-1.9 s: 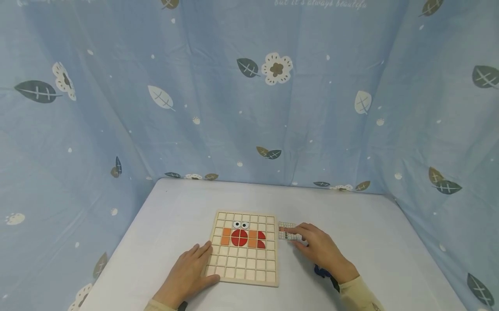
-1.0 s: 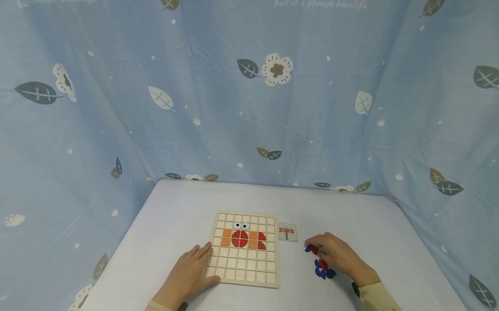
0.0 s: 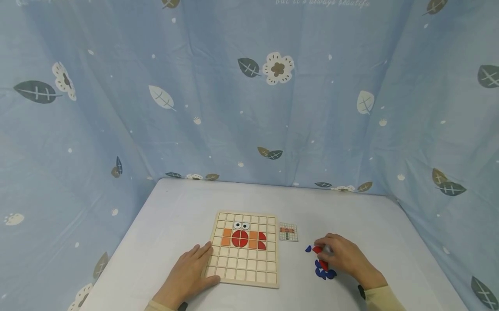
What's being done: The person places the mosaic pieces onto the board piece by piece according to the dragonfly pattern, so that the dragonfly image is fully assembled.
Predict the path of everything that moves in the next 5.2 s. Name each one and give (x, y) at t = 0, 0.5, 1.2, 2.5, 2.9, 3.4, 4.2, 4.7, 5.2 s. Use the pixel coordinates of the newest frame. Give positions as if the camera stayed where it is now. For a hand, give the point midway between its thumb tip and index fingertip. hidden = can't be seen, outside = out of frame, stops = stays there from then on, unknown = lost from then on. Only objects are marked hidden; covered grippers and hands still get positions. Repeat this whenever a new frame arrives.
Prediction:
red quarter-circle mosaic piece: (317, 250) (318, 251) (304, 239) (229, 226) (222, 227) (219, 230) stops
right hand: (316, 255) (317, 257) (302, 244) (226, 230) (218, 232) (214, 235) stops

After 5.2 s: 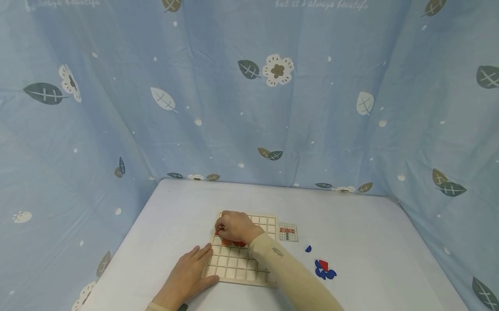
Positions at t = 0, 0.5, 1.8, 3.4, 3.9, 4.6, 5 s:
red quarter-circle mosaic piece: (324, 265) (324, 265) hidden (325, 265) (325, 265) (323, 260) (309, 253)
right hand: (215, 234) (220, 232) (314, 259) (323, 271) (326, 271) (324, 268) (310, 257)

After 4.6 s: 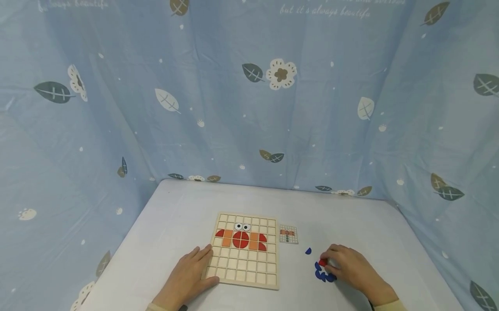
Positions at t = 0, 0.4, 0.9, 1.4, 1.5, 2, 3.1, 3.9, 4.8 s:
red quarter-circle mosaic piece: (323, 262) (309, 254) (274, 243) (247, 233) (242, 233) (224, 237) (218, 241) stops
right hand: (323, 269) (310, 259) (274, 249) (245, 243) (240, 242) (221, 242) (215, 244) (216, 245) (241, 245)

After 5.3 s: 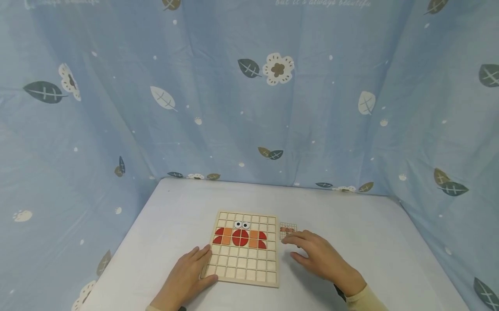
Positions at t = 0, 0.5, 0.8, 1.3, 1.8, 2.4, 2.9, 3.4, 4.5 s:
blue semicircle mosaic piece: (317, 264) (317, 264) (317, 264) (317, 262) (317, 262) (315, 261) (304, 256) (282, 250) (236, 249)
right hand: (286, 253) (315, 265) (316, 269) (315, 270) (318, 268) (314, 267) (304, 261) (280, 256) (233, 255)

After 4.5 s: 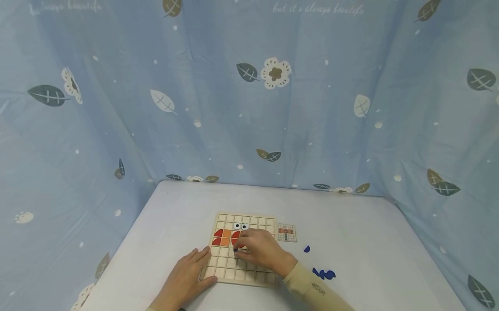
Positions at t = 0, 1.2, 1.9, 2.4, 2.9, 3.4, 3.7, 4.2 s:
right hand: (233, 256) (231, 258) (233, 258) (249, 247) (286, 243) (309, 250) (309, 254) (304, 256)

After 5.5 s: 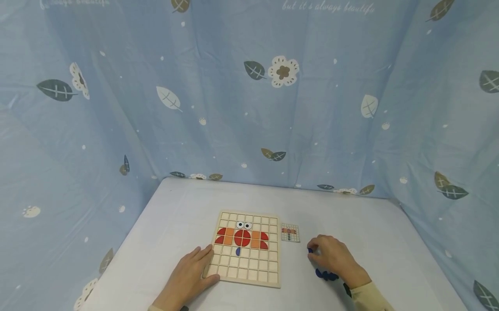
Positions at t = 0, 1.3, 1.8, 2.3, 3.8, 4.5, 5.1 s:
blue semicircle mosaic piece: (310, 250) (260, 245) (247, 249) (245, 250) stops
right hand: (309, 256) (256, 249) (242, 255) (239, 256) (241, 256) (239, 255) (261, 242)

